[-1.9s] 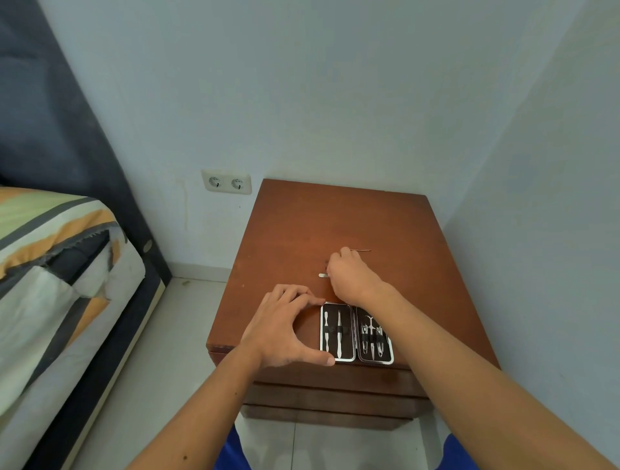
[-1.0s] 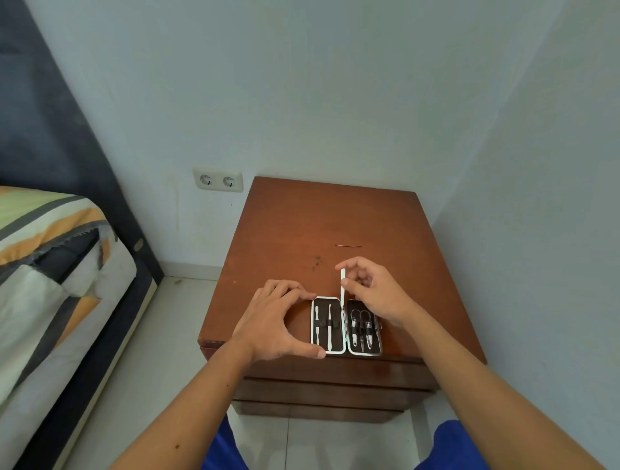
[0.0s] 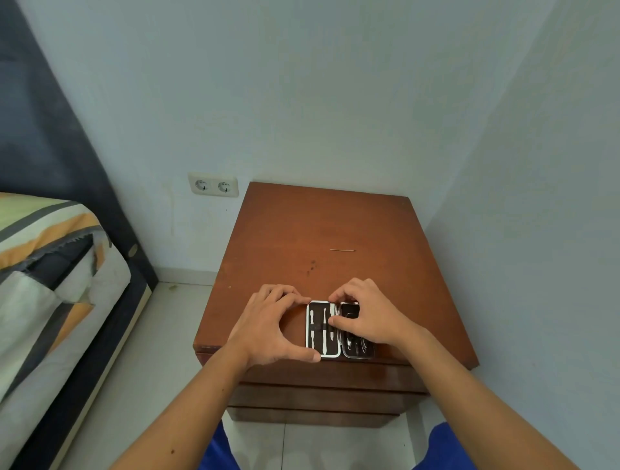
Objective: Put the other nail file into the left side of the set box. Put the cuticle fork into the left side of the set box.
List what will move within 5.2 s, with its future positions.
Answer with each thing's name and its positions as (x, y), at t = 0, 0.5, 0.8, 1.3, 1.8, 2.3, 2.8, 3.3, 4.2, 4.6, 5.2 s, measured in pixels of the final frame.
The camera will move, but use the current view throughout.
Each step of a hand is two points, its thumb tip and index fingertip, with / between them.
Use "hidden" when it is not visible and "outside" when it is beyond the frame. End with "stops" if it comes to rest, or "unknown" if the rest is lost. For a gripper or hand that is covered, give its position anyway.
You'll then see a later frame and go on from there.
thin metal cuticle fork: (342, 250) (342, 250) (342, 250) (344, 255) (346, 260) (327, 302) (318, 314) (319, 320) (322, 332) stops
right hand: (329, 320)/(329, 301) (330, 345)/(330, 313) (333, 313)/(333, 294) (338, 251)/(337, 252) (343, 252)/(339, 248) (328, 290)/(330, 284) (315, 301)/(320, 294) (318, 309)/(320, 297) (315, 330)/(319, 309) (315, 327)/(317, 312) (323, 339)/(323, 305)

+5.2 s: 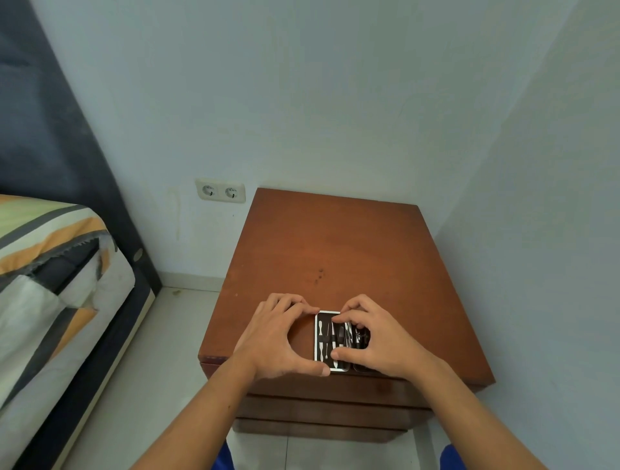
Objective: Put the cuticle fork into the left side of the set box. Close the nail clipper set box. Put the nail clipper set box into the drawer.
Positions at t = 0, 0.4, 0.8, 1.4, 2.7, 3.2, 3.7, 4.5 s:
checkered nail clipper set box: (348, 341) (348, 341) (348, 341) (350, 342) (352, 321) (335, 334) stops
left hand: (330, 371)/(321, 308) (330, 370)/(321, 308) (330, 370)/(320, 308) (331, 370)/(320, 308) (331, 356)/(318, 310) (327, 339)/(319, 309) (326, 343)/(318, 311) (259, 375)/(214, 338)
right hand: (332, 351)/(331, 316) (323, 347)/(327, 314) (324, 349)/(325, 317) (358, 331)/(362, 310) (353, 343)/(349, 322) (338, 346)/(334, 324) (338, 348)/(337, 319) (436, 385)/(476, 358)

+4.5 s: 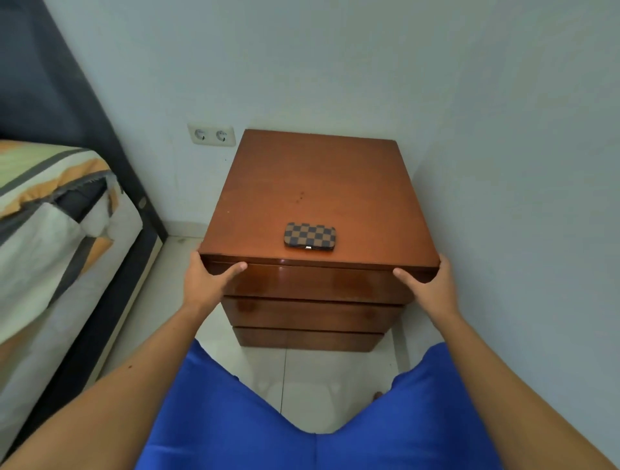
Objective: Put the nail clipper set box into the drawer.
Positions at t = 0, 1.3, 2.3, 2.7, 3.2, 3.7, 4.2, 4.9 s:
checkered nail clipper set box: (310, 236) (310, 236) (303, 249) (302, 295) (301, 299) (297, 291) hidden hidden
wooden nightstand drawer: (318, 283) (318, 338) (318, 338) (318, 338) (318, 338) (317, 330) (316, 290) (315, 277)
left hand: (249, 265)/(213, 244) (219, 290)/(198, 269) (280, 218)/(277, 198) (280, 217)/(277, 198) stops
right hand: (392, 270)/(431, 255) (380, 299)/(403, 271) (297, 267)/(302, 235) (298, 312)/(297, 281) (299, 316)/(297, 284) (317, 335)/(321, 261) (317, 287)/(329, 223) (326, 214)/(342, 196)

